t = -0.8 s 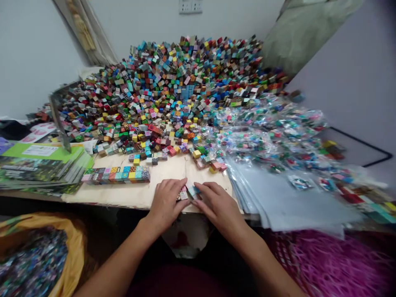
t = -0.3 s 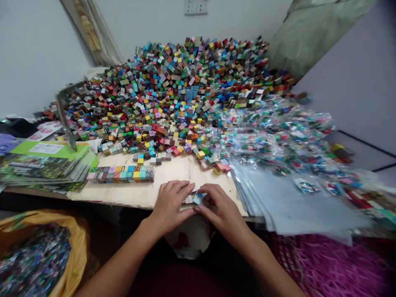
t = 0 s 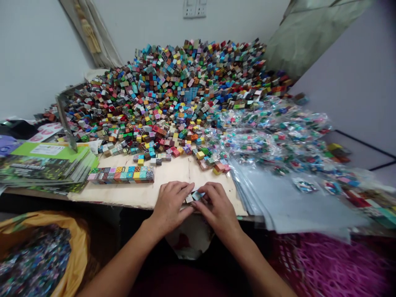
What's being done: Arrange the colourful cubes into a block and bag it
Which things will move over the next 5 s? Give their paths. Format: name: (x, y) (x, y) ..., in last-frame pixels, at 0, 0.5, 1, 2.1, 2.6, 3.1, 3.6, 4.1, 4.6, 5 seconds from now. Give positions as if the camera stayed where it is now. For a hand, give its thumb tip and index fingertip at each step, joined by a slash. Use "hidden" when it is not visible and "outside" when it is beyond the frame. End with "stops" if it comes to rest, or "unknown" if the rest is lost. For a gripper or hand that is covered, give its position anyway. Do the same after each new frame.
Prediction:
small block of colourful cubes: (191, 197) (192, 198) (193, 198) (186, 193) (179, 193) (182, 193) (179, 195) (178, 195) (175, 194) (173, 194)
yellow and orange-brown cube cluster: (218, 167) (218, 167) (218, 167) (218, 167) (218, 167) (218, 167) (209, 178) (194, 193) hidden hidden
red and pink cube cluster: (226, 168) (226, 168) (226, 168) (226, 168) (226, 168) (226, 168) (226, 168) (226, 168) (218, 171) (210, 182)
left hand: (195, 207)/(197, 185) (193, 209)/(197, 187) (192, 205)/(197, 191) (191, 199)/(191, 183) (165, 205)/(165, 187) (180, 205)/(183, 191) (188, 200)/(190, 186) stops
right hand: (197, 201)/(199, 193) (200, 205)/(198, 193) (205, 205)/(203, 195) (195, 196)/(190, 185) (198, 198)/(195, 187) (205, 190)/(202, 179) (207, 181)/(204, 175) (199, 197)/(188, 186) (219, 175)/(216, 166) (215, 186)/(210, 181)

